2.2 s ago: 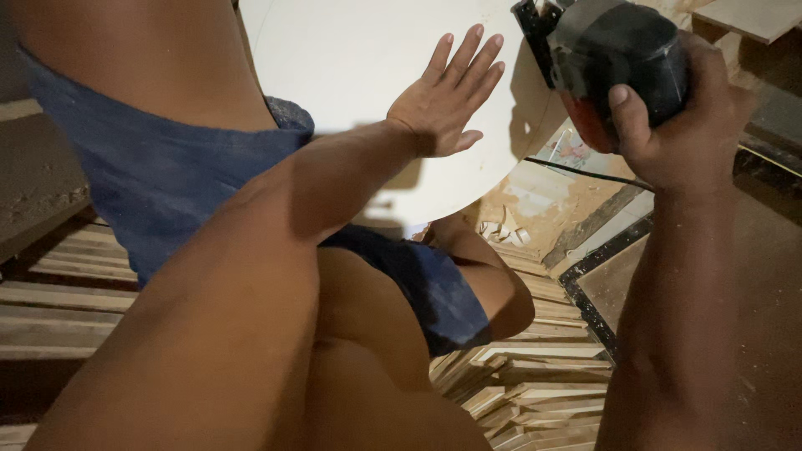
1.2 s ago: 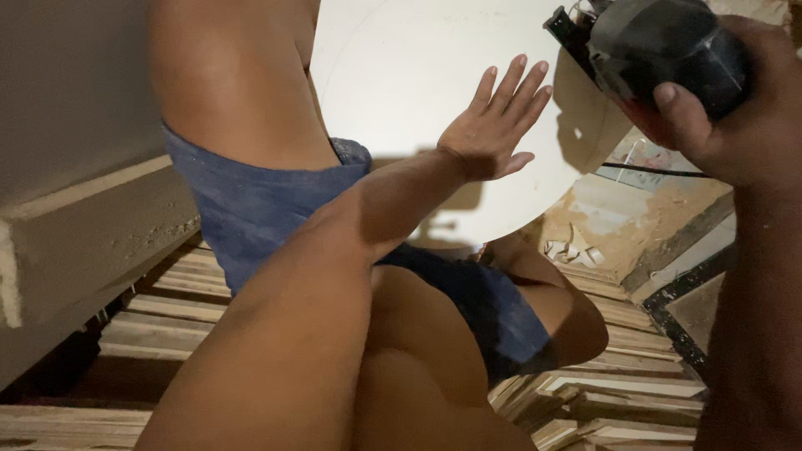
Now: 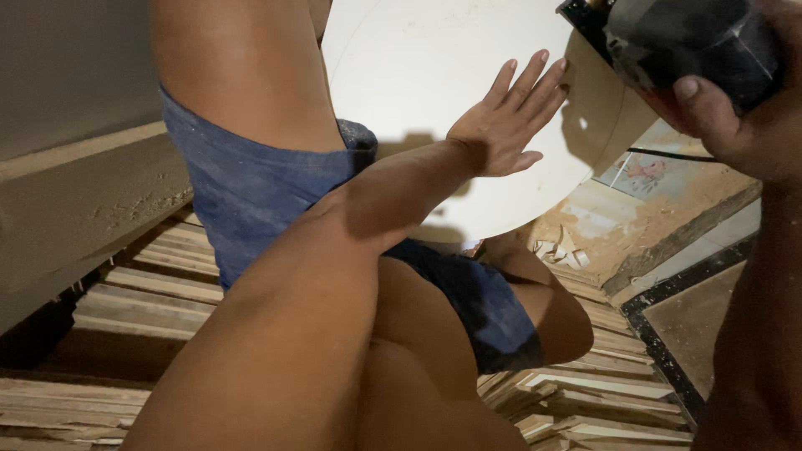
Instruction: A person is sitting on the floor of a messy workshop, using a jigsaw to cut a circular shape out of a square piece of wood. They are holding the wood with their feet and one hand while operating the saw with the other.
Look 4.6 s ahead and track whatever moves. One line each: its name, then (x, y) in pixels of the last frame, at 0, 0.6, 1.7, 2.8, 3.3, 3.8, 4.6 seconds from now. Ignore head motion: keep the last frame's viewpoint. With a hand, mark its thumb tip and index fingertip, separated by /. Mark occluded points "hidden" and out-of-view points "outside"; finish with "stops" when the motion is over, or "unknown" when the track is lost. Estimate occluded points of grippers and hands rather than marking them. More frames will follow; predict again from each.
black and red jigsaw: (683, 53) (678, 37) (651, 42) outside outside (654, 66) (660, 359)
white wooden board marked with a circle: (454, 81) (453, 86) (454, 68) (469, 82) (454, 86) (447, 110) (573, 141)
left hand: (539, 157)/(565, 90) (541, 160)/(567, 91) (534, 198)/(544, 159) (521, 181)/(511, 172) (482, 144)/(486, 143) outside outside/(727, 52)
right hand: (695, 75)/(742, 5) (691, 68)/outside (653, 58)/(705, 5) outside outside (676, 80)/(725, 43) (646, 382)/(694, 379)

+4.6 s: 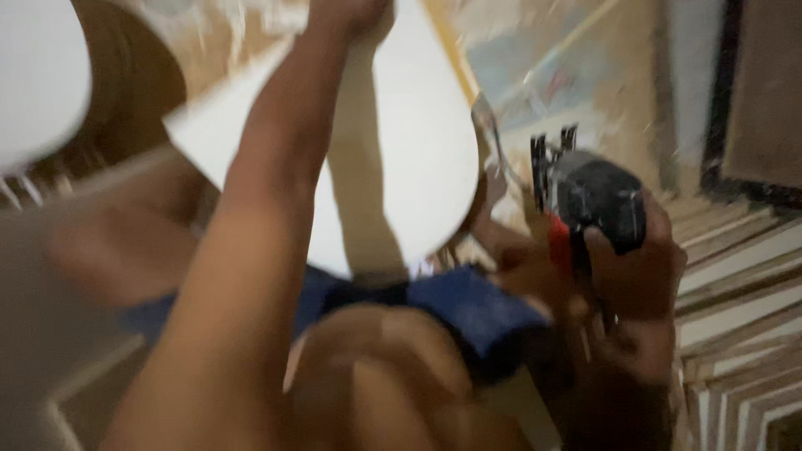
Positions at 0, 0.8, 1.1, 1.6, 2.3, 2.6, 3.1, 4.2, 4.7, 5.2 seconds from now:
black and red jigsaw: (589, 203) (443, 229) (449, 226) (445, 221) (441, 212) (440, 209) (433, 203) (436, 190) (438, 183) (437, 178)
white wooden board marked with a circle: (357, 144) (325, 185) (316, 197) (323, 206) (322, 207) (321, 207) (321, 206) (317, 202) stops
right hand: (594, 230)/(643, 190) (451, 252)/(471, 219) (456, 244)/(486, 216) (450, 242)/(481, 216) (444, 235)/(478, 212) (443, 234)/(479, 210) (436, 228)/(471, 201) (443, 212)/(466, 183) (445, 202)/(468, 172) (444, 196)/(470, 165)

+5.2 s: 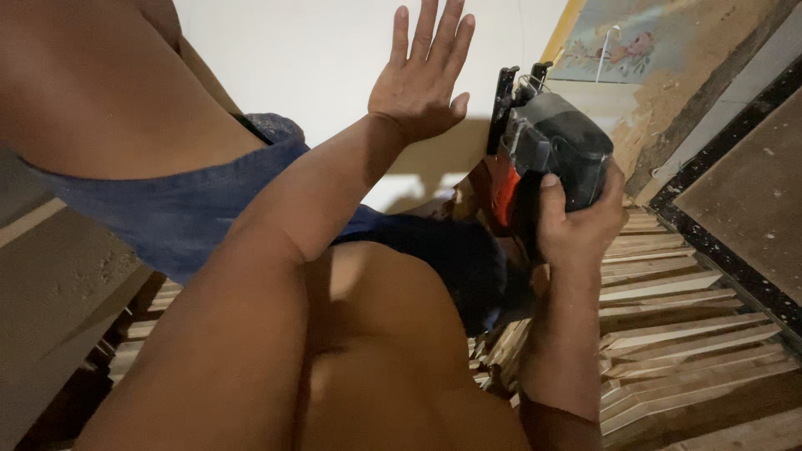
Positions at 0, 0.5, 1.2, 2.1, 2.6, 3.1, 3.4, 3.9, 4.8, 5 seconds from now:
black and red jigsaw: (551, 147) (556, 136) (561, 121) (566, 104) (571, 92) (571, 84) (573, 77) (574, 63) (580, 45) (573, 41)
white wooden board marked with a circle: (357, 70) (356, 69) (354, 62) (351, 55) (350, 53) (350, 52) (350, 53) (349, 50) (349, 37) (356, 39)
left hand: (462, 97)/(471, 17) (463, 96)/(472, 16) (463, 95)/(473, 16) (461, 97)/(473, 17) (461, 94)/(473, 16) (462, 96)/(478, 22) (460, 96)/(478, 27) (462, 99)/(479, 37) stops
right hand: (554, 177)/(601, 154) (561, 169)/(608, 142) (566, 156)/(611, 126) (574, 138)/(627, 103) (578, 126)/(626, 88) (582, 117)/(629, 77) (583, 111)/(632, 69) (585, 99)/(635, 50) (588, 77)/(636, 27) (580, 79)/(636, 19)

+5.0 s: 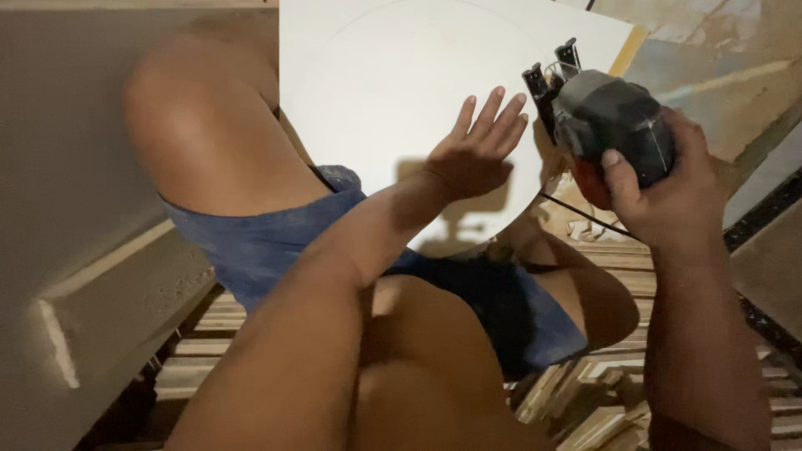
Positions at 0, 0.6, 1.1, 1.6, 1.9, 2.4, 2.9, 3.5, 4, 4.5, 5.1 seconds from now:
black and red jigsaw: (606, 125) (606, 112) (604, 100) (600, 92) (599, 86) (597, 72) (592, 68) (591, 60) (586, 55) (580, 49) (568, 41)
left hand: (503, 162)/(523, 116) (502, 163)/(523, 114) (502, 164)/(524, 112) (501, 163)/(521, 112) (505, 164)/(522, 114) (516, 164)/(531, 114) stops
right hand: (613, 156)/(662, 112) (613, 144)/(658, 103) (617, 134)/(659, 87) (611, 121)/(654, 70) (614, 115)/(652, 62) (617, 102)/(657, 43) (617, 92)/(648, 33) (614, 87)/(646, 24) (607, 84)/(642, 19) (604, 76)/(630, 12) (591, 70)/(617, 1)

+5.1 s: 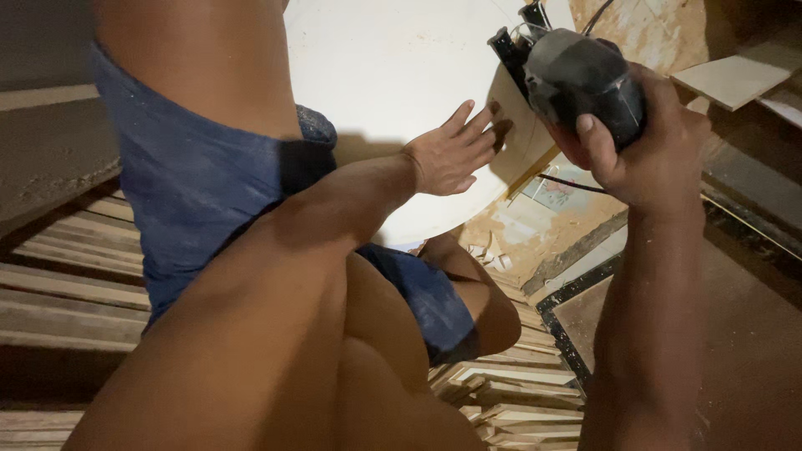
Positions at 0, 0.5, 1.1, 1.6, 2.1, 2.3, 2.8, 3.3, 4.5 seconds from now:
black and red jigsaw: (578, 88) (574, 80) (563, 82) (559, 73) (547, 63) (551, 51) (567, 19) (587, 249) (483, 266)
white wooden board marked with a circle: (401, 83) (403, 82) (399, 89) (390, 91) (383, 103) (380, 95) (412, 105) (414, 115) (424, 137)
left hand: (474, 180)/(495, 140) (473, 179)/(482, 147) (462, 207)/(486, 180) (444, 218)/(464, 202) (458, 186)/(461, 186) (457, 183)/(465, 178) (399, 144)/(386, 137) outside (495, 156)/(510, 102)
right hand: (587, 120)/(625, 73) (584, 111)/(618, 62) (569, 104)/(608, 69) (540, 95)/(588, 62) (510, 66)/(564, 54) (516, 54)/(563, 46) (525, 44)/(571, 24) (580, 267)/(622, 251) (478, 286)/(510, 275)

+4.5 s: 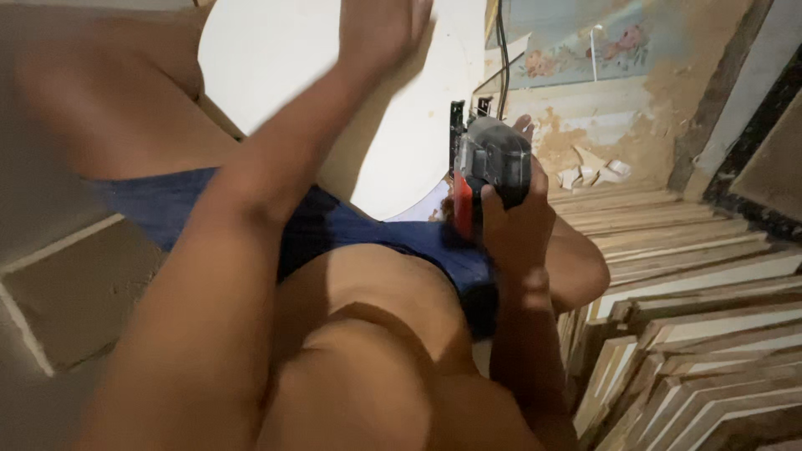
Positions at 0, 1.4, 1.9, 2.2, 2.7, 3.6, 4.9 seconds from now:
black and red jigsaw: (489, 163) (498, 141) (498, 134) (499, 128) (500, 119) (502, 100) (500, 67)
white wooden board marked with a circle: (351, 81) (336, 95) (333, 96) (333, 94) stops
left hand: (429, 50)/outside (429, 105)/(415, 33) stops
right hand: (491, 186)/(531, 155) (503, 164)/(541, 140) (502, 155)/(542, 133) (503, 150)/(542, 128) (506, 142)/(542, 117) (510, 122)/(547, 91) (510, 86)/(546, 50)

